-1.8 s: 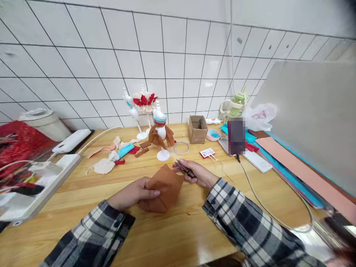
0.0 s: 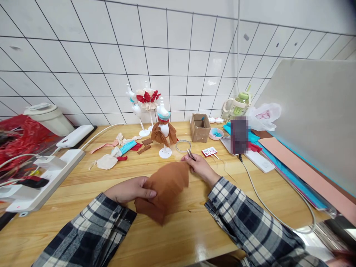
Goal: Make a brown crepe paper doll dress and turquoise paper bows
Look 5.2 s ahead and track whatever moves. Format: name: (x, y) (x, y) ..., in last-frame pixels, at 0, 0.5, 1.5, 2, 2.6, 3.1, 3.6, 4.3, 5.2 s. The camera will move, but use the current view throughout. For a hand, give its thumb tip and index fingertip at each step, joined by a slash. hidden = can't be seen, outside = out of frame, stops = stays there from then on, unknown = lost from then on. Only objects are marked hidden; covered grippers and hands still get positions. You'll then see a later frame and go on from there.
large brown crepe paper sheet: (165, 189) (158, 179) (156, 178) (158, 191) (157, 186) (157, 188) (157, 185) (157, 189) (159, 190)
black thread snips: (191, 155) (185, 180) (180, 174) (176, 174) (176, 177) (178, 176) (176, 174) stops
left hand: (156, 196)/(160, 198) (154, 175)/(161, 175) (156, 181)/(163, 170) (154, 181)/(166, 168) (164, 178)/(164, 165) (162, 172)/(166, 166) (161, 172)/(158, 155) (165, 175)/(157, 152) (165, 174)/(155, 151)
right hand: (184, 157)/(184, 159) (178, 171)/(179, 186) (178, 166)/(175, 180) (174, 170)/(173, 181) (175, 173)/(174, 182) (175, 172)/(173, 181) (177, 168)/(174, 181) (175, 170)/(177, 185) (174, 169)/(178, 184)

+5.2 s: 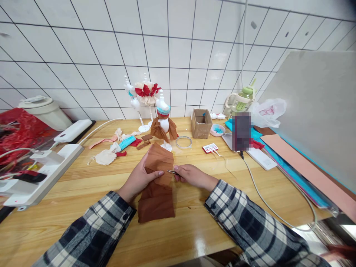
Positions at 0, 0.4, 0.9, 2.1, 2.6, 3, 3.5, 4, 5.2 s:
left hand: (164, 170)/(154, 147) (165, 171)/(154, 146) (167, 173)/(155, 147) (168, 173)/(156, 146) (168, 172)/(160, 150) (156, 160)/(152, 160) (165, 167)/(162, 157) (165, 167)/(160, 152) (166, 169)/(156, 147)
right hand: (174, 166)/(177, 181) (174, 166)/(178, 182) (172, 167)/(176, 182) (171, 168)/(175, 180) (169, 169)/(179, 180) (174, 164)/(177, 176) (174, 165)/(181, 178) (171, 168)/(176, 176) (170, 170)/(170, 176)

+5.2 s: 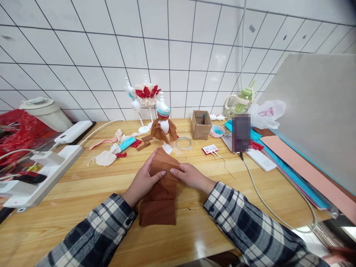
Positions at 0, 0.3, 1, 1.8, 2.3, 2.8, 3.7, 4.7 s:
large brown crepe paper sheet: (160, 190) (160, 190) (160, 191) (162, 193) (162, 195) (161, 196) (161, 206) (160, 210)
left hand: (166, 170)/(156, 148) (166, 171)/(157, 149) (168, 174)/(165, 157) (164, 171)/(163, 153) (167, 173)/(166, 157) (163, 169)/(158, 151) stops
right hand: (170, 171)/(170, 178) (170, 172)/(169, 178) (170, 171)/(164, 168) (170, 171)/(166, 165) (169, 174)/(163, 167) (170, 171)/(167, 170) unknown

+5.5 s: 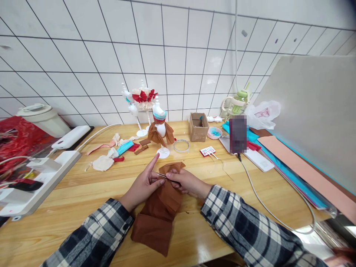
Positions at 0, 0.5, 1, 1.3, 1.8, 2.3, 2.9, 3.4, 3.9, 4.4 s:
large brown crepe paper sheet: (157, 214) (156, 212) (114, 158) (133, 157) (134, 166) stops
small brown crepe paper piece: (172, 168) (172, 168) (172, 168) (176, 156) (172, 163) (163, 165) (164, 166) (161, 169) stops
black thread snips: (167, 179) (167, 171) (166, 192) (177, 159) (191, 146) (180, 144) (182, 150) (178, 156) stops
left hand: (166, 179)/(158, 156) (165, 176)/(156, 154) (97, 153)/(77, 147) (134, 160)/(134, 148) (171, 184)/(181, 179) (165, 182)/(174, 178) (165, 181)/(172, 181) (164, 185)/(173, 179) (165, 188)/(173, 184) (213, 172)/(205, 168)
right hand: (165, 174)/(171, 179) (166, 171)/(171, 177) (167, 203)/(161, 202) (183, 170)/(174, 168) (186, 160)/(183, 154) (185, 162)/(183, 153) (192, 166)/(184, 151) (216, 152)/(219, 156) (213, 151)/(214, 161) (216, 156)/(209, 157)

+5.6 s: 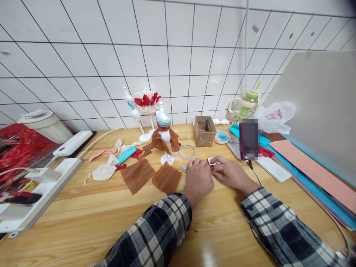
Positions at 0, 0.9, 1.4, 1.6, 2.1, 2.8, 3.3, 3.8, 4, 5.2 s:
thin white tape strip: hidden hidden hidden hidden hidden (208, 191) (154, 170) (158, 172) (170, 174) (175, 173)
left hand: (211, 173)/(211, 174) (207, 172)/(211, 171) (208, 171)/(211, 170) (207, 171)/(211, 171) (208, 172)/(210, 172) (205, 193)/(207, 194) (138, 177)/(151, 165) (145, 184)/(157, 167) (159, 192)/(169, 169) (155, 189)/(160, 185)
right hand: (214, 172)/(214, 175) (211, 169)/(210, 171) (211, 169)/(211, 171) (210, 169)/(211, 171) (212, 169)/(211, 171) (213, 165)/(206, 150) (171, 196)/(172, 192) (169, 192)/(165, 181) (178, 183)/(174, 179) (186, 173)/(189, 176)

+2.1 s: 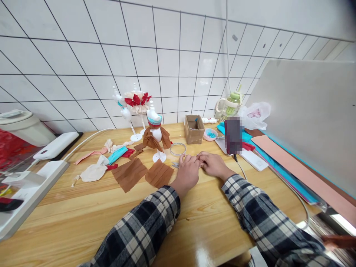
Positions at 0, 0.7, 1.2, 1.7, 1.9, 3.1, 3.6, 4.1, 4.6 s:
thin white tape strip: hidden (198, 182) (147, 167) (151, 169) (163, 170) (167, 168) (163, 178) stops
left hand: (198, 166)/(200, 167) (195, 184)/(196, 185) (131, 174)/(144, 162) (138, 180)/(150, 164) (152, 186)/(161, 165) (148, 185)/(153, 181) (160, 191)/(166, 189) (159, 187)/(163, 185) (161, 189)/(165, 187)
right hand: (201, 164)/(201, 166) (203, 160)/(196, 147) (164, 191)/(164, 187) (162, 186)/(158, 176) (170, 178)/(166, 175) (177, 168)/(180, 171) (166, 188)/(165, 189) stops

